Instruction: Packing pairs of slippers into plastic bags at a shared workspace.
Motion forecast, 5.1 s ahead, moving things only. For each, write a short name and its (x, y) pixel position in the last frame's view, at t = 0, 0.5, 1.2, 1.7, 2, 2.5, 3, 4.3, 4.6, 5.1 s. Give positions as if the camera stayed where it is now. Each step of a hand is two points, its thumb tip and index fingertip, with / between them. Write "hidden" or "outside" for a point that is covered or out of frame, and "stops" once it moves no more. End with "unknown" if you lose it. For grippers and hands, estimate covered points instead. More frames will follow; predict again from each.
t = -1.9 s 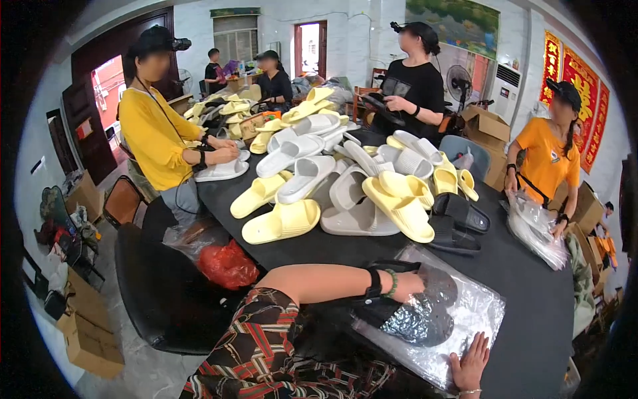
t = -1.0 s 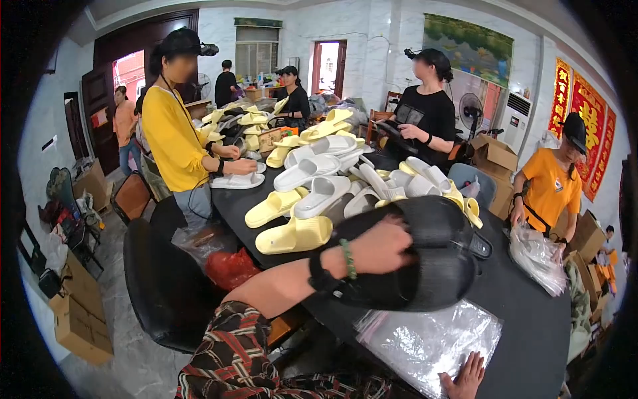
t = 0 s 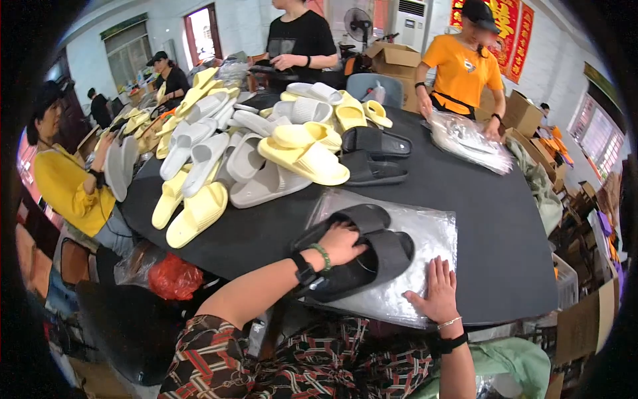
pair of black slippers: (359, 253) (358, 250) (351, 249) (350, 253) (356, 246) (354, 241) (340, 243) (206, 131) stops
left hand: (365, 248)/(359, 235) (372, 248)/(364, 241) (362, 248)/(355, 236) (366, 251)/(355, 233) (361, 248)/(348, 239) (339, 238)/(327, 230) (322, 242)/(316, 234) (273, 197)/(266, 168) (375, 323)/(387, 288) (362, 308)/(377, 283)
right hand: (406, 295)/(436, 262) (449, 271)/(457, 242) (430, 282)/(452, 234) (414, 321)/(433, 279) (417, 312)/(440, 269) (401, 309)/(426, 279) (407, 300)/(425, 278) (418, 305)/(437, 283) (413, 303)/(430, 280) (488, 344)/(500, 335)

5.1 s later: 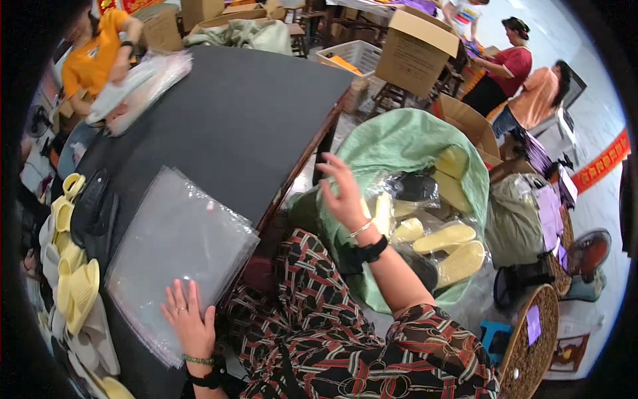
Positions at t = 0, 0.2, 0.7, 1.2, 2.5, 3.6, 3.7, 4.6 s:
pair of yellow slippers: (382, 214) (382, 214) (382, 214) (386, 221) (397, 223) hidden hidden (120, 161)
clear plastic bag: (381, 204) (381, 204) (381, 204) (388, 221) (417, 243) hidden hidden (215, 157)
right hand: (323, 184)/(321, 167) (383, 203)/(399, 188) (354, 257)/(374, 221) (394, 230)/(393, 218) (434, 225)/(434, 225) (262, 192)/(270, 170) (260, 193)/(268, 171) (201, 214)/(210, 190)

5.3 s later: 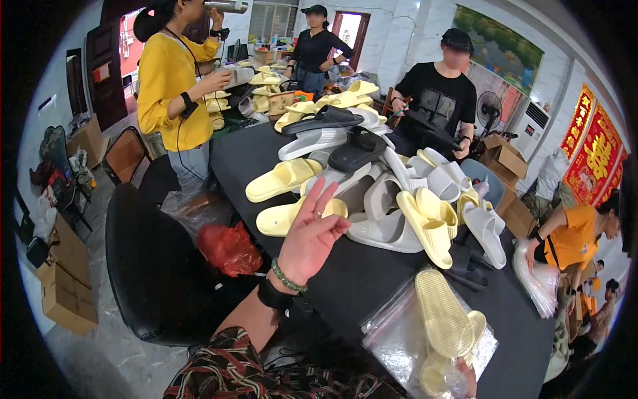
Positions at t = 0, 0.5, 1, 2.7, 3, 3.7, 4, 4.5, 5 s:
pair of yellow slippers: (447, 325) (446, 328) (446, 321) (442, 325) (443, 326) (498, 278) (490, 187) (364, 60) (352, 141)
clear plastic bag: (447, 357) (444, 362) (444, 354) (448, 358) (453, 360) (496, 358) (503, 356) (432, 360) (437, 362)
left hand: (331, 218)/(324, 181) (331, 226)/(327, 189) (393, 312)/(405, 293) (418, 318)/(453, 318) (423, 318)/(454, 321) (482, 272)/(512, 254) (457, 170)/(494, 143) (361, 44)/(371, 17) (349, 163)/(362, 146)
right hand: (460, 361)/(451, 359) (453, 369)/(454, 362) (477, 363)/(504, 348) outside/(479, 394) outside/(481, 398) outside outside/(487, 393) (454, 387)/(451, 379) (449, 395)/(450, 387)

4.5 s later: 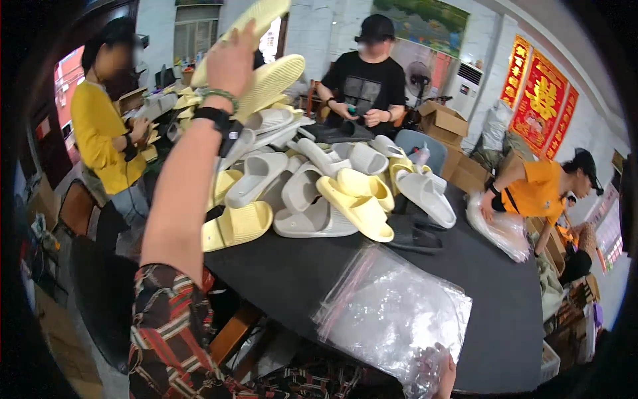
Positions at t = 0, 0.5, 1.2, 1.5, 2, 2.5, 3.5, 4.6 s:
pair of yellow slippers: (254, 62) (268, 141) stops
clear plastic bag: (409, 334) (413, 335) (402, 324) (399, 329) (406, 322) (406, 318) (404, 315) (400, 317)
left hand: (248, 47)/(252, 20) (270, 163)/(279, 143) (368, 292)/(380, 289) (353, 292)/(349, 300) (357, 307)/(360, 306) (352, 277)/(360, 277) (344, 336)/(372, 286) (336, 306)/(336, 306)
right hand: (440, 356)/(435, 349) (436, 365)/(435, 357) (451, 343)/(444, 334) (472, 327)/(460, 332) (461, 328)/(460, 323) (469, 330)/(480, 309) (462, 356)/(461, 357) (495, 304)/(492, 303)

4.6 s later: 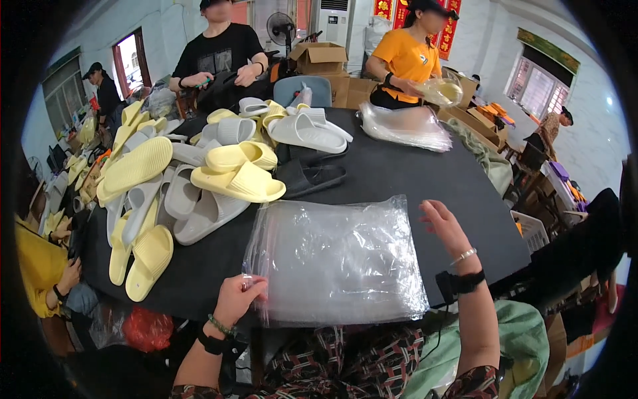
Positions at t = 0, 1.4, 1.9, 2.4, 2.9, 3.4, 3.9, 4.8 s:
left hand: (262, 284)/(265, 283) (261, 276)/(266, 285) (251, 271)/(233, 248) (405, 321)/(411, 296) (405, 325)/(413, 298) (394, 331)/(412, 305) (398, 328)/(412, 310) (369, 316)/(369, 286)
right hand: (426, 204)/(424, 204) (383, 304)/(406, 262) (372, 307)/(392, 273) (408, 292)/(406, 264) (420, 246)/(418, 235) (387, 237)/(391, 219) (391, 277)/(396, 250) (373, 299)/(377, 273)

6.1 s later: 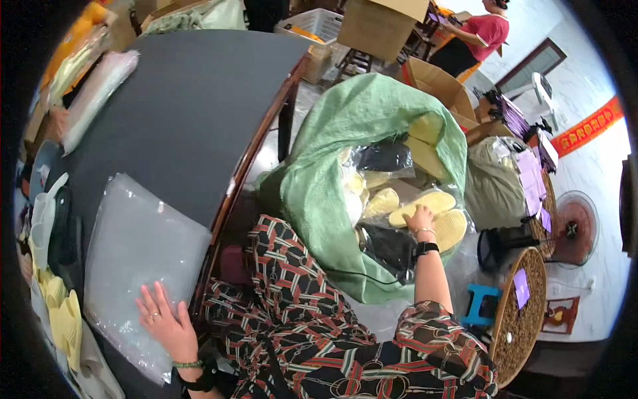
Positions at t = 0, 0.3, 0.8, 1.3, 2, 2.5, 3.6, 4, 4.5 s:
bagged pair of yellow slippers: (435, 217) (435, 217) (417, 212) (412, 208) (403, 211) (432, 207) (180, 168) stops
left hand: (178, 304)/(154, 284) (172, 306)/(151, 286) (171, 305)/(149, 286) (174, 303)/(151, 285) (176, 301)/(153, 283) (179, 297)/(155, 279) (193, 294)/(166, 278) (192, 296)/(164, 280) unknown
right hand: (405, 217)/(417, 207) (433, 220)/(455, 210) (422, 215)/(439, 209) (423, 215)/(449, 198) (409, 222)/(423, 208) (448, 216)/(460, 205) (194, 94)/(169, 101) (145, 119)/(159, 96) (127, 150)/(135, 150)

